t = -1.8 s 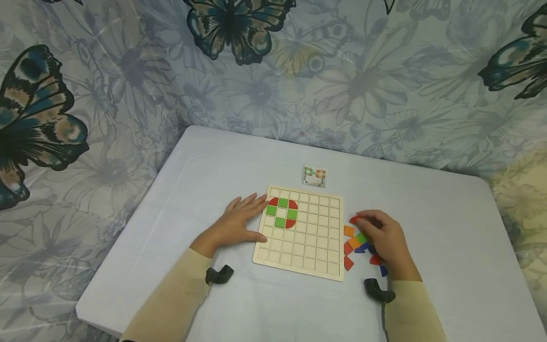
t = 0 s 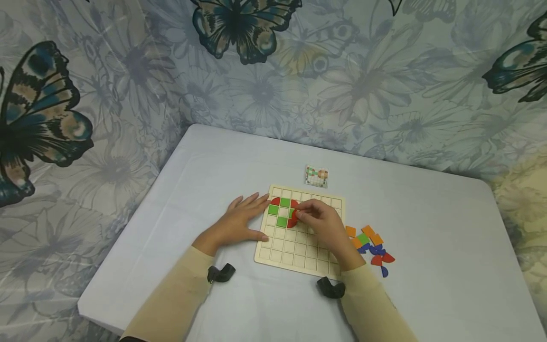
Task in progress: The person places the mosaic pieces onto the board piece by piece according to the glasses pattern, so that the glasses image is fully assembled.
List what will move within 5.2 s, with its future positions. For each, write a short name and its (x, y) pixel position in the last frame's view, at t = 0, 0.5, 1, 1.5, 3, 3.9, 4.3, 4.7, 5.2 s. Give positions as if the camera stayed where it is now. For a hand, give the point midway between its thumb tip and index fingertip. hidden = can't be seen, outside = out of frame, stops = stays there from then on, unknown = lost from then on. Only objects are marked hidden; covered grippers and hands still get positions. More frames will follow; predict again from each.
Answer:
red quarter-circle tile: (296, 216) (271, 218) stops
right hand: (303, 213) (280, 215) (279, 216) (276, 219) (302, 195) (393, 199) (413, 210) (381, 226) (372, 232)

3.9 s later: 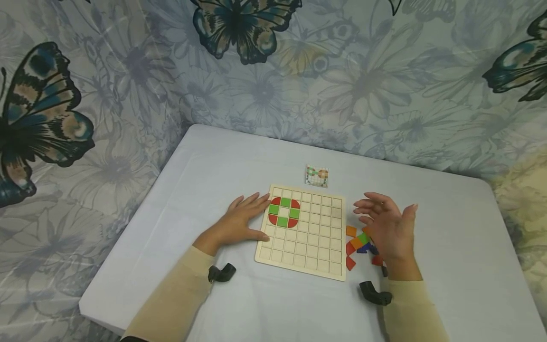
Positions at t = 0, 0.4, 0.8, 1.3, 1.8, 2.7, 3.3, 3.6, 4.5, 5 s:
green square tile: (363, 238) (363, 238) (363, 238) (363, 237) (369, 232) (371, 231) (372, 232) (372, 228) (359, 225) (332, 216)
orange square tile: (366, 230) (366, 230) (366, 230) (366, 230) (376, 226) (376, 220) stops
right hand: (393, 199) (413, 210) (381, 226) (372, 231) (382, 230) (379, 231) (379, 233) (381, 229) (368, 221) (342, 212)

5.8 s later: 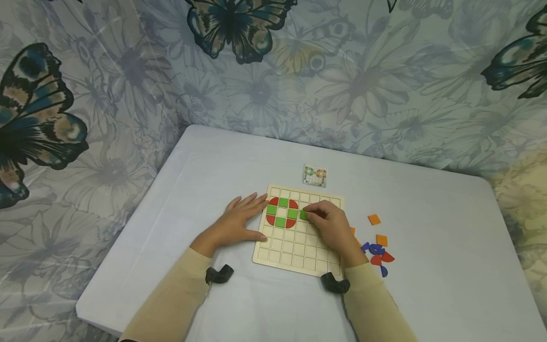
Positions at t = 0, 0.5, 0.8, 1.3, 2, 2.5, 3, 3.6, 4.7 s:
right hand: (314, 211) (312, 214) (312, 210) (331, 197) (404, 188) (436, 194) (404, 202) (383, 217) (387, 210)

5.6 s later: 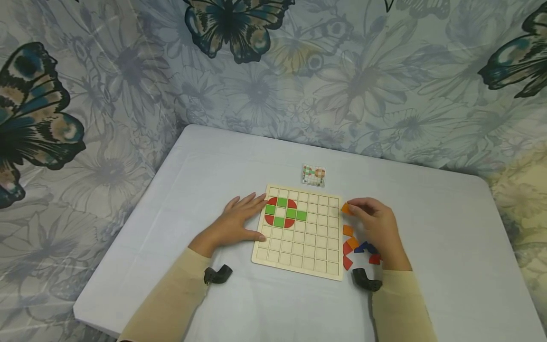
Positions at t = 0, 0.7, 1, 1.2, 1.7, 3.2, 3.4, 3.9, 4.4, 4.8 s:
orange square tile: (347, 209) (323, 209) stops
right hand: (356, 205) (334, 206) (333, 206) (333, 204) (345, 191) (400, 224) (391, 231) (389, 235) stops

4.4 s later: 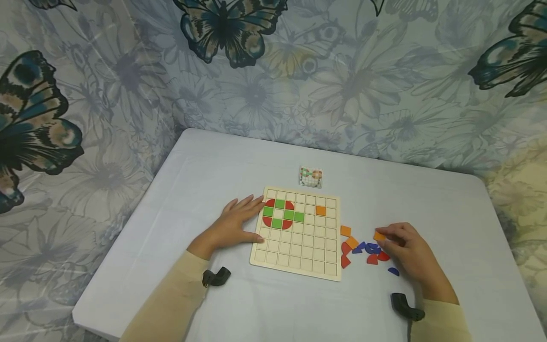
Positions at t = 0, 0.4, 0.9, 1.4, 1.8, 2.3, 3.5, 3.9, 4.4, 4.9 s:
orange square tile: (379, 237) (381, 237) (381, 235) (363, 232) (345, 228) (330, 219) stops
right hand: (387, 237) (390, 236) (392, 231) (374, 229) (356, 225) (340, 217) (340, 219) (339, 214) (358, 203) (379, 203)

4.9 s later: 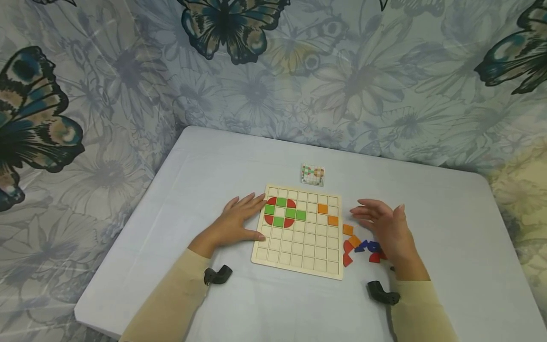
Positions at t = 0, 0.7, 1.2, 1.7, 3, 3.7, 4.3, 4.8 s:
orange square tile: (348, 229) (348, 229) (348, 226) (349, 228) (338, 222) (314, 216) stops
right hand: (382, 201) (361, 225) (359, 228) (360, 226) (349, 220) (325, 214) (322, 214) (331, 205)

